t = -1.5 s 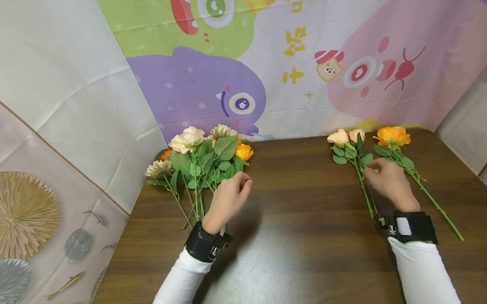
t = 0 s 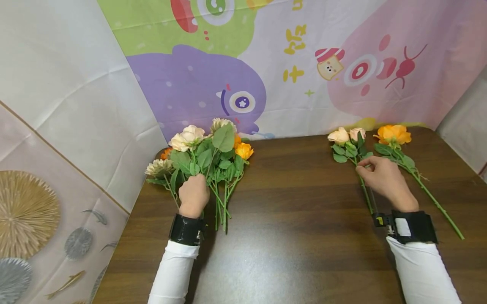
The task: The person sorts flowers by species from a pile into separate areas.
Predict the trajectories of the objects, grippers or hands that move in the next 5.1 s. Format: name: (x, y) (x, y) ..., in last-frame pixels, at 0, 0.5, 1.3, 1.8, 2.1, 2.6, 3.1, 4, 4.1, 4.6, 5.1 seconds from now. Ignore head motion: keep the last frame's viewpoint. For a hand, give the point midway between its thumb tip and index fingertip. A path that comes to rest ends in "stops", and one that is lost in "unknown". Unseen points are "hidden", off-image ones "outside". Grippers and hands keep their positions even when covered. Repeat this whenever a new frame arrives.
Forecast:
cream gerbera daisy: (215, 152) (218, 144) (235, 128) (263, 141) (268, 145) (274, 153) (274, 158) (290, 166) stops
left hand: (202, 186) (208, 179) (236, 172) (261, 185) (270, 192) (274, 196) (273, 194) (272, 192) (272, 192) (271, 191) (263, 188)
right hand: (349, 166) (348, 166) (321, 172) (284, 192) (273, 199) (273, 204) (276, 207) (295, 205) (295, 205) (294, 208) (295, 200)

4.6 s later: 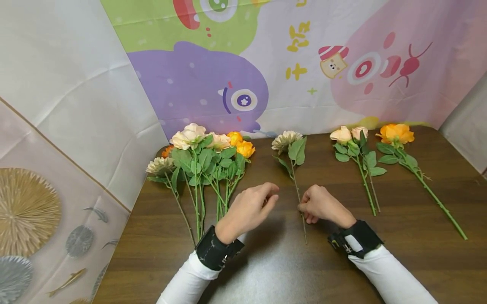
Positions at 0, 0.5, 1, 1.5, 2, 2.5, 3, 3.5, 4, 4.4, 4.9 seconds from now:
short-stemmed orange rose: (239, 165) (239, 165) (239, 165) (239, 166) (241, 167) (239, 164) (237, 155) (253, 140) (269, 144) (279, 147) (348, 110)
left hand: (273, 191) (265, 187) (231, 187) (228, 189) (232, 191) (227, 191) (229, 182) (246, 179) (266, 188) (276, 191) (273, 188)
right hand: (296, 207) (297, 199) (295, 193) (294, 195) (293, 195) (292, 196) (291, 196) (284, 197) (275, 199) (278, 198) (331, 162)

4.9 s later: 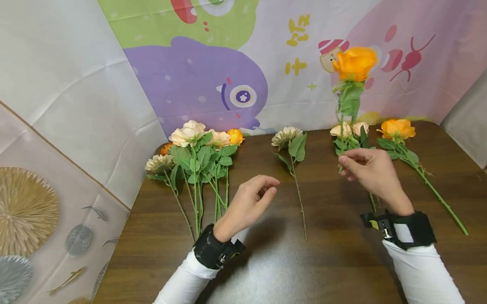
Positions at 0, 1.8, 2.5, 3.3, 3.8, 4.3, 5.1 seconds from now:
short-stemmed orange rose: (348, 106) (413, 150) stops
cream rose: (193, 154) (193, 154) (193, 154) (194, 155) (202, 151) (214, 143) (262, 162)
left hand: (273, 185) (272, 186) (217, 177) (195, 183) (200, 181) (216, 171) (268, 193)
right hand: (331, 159) (423, 180) (392, 150) (369, 153) (361, 155) (331, 164) (273, 201)

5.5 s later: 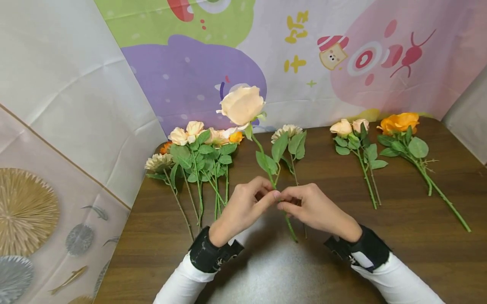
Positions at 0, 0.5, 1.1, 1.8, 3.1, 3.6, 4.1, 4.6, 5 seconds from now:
cream rose: (266, 165) (327, 131) (361, 151) stops
long-stemmed orange rose: (228, 163) (228, 163) (228, 163) (228, 163) (228, 162) (229, 160) (236, 151) (255, 129) (281, 134)
left hand: (272, 191) (268, 187) (269, 188) (269, 189) (227, 193) (221, 190) (226, 187) (249, 181) (275, 194)
right hand: (274, 204) (322, 168) (355, 178) (357, 181) (335, 172) (333, 172) (329, 173) (301, 185) (279, 190)

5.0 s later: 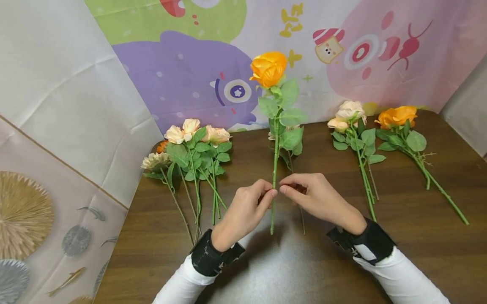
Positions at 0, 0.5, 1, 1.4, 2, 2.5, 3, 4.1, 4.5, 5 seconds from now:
long-stemmed orange rose: (276, 131) (288, 132) (329, 97) (408, 85) (444, 115) (436, 130) (431, 140) (432, 152) stops
right hand: (276, 188) (275, 188) (314, 160) (384, 139) (441, 159) (441, 168) (442, 175) (354, 134) (316, 148) (312, 153)

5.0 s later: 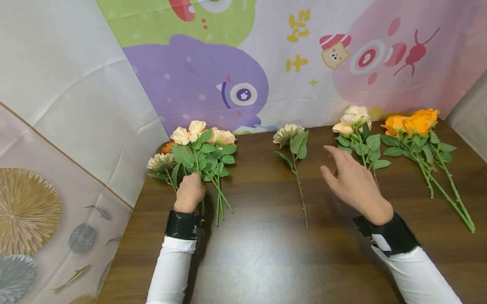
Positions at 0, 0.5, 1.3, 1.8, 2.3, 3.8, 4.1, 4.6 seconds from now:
peach rose with bud: (198, 159) (205, 148) (250, 141) (268, 150) (280, 150) (364, 143) (360, 146) (357, 148)
left hand: (200, 184) (203, 181) (253, 183) (274, 195) (278, 195) (268, 186) stops
right hand: (318, 157) (312, 161) (284, 184) (274, 195) (276, 193) (358, 169) (356, 173) (358, 177)

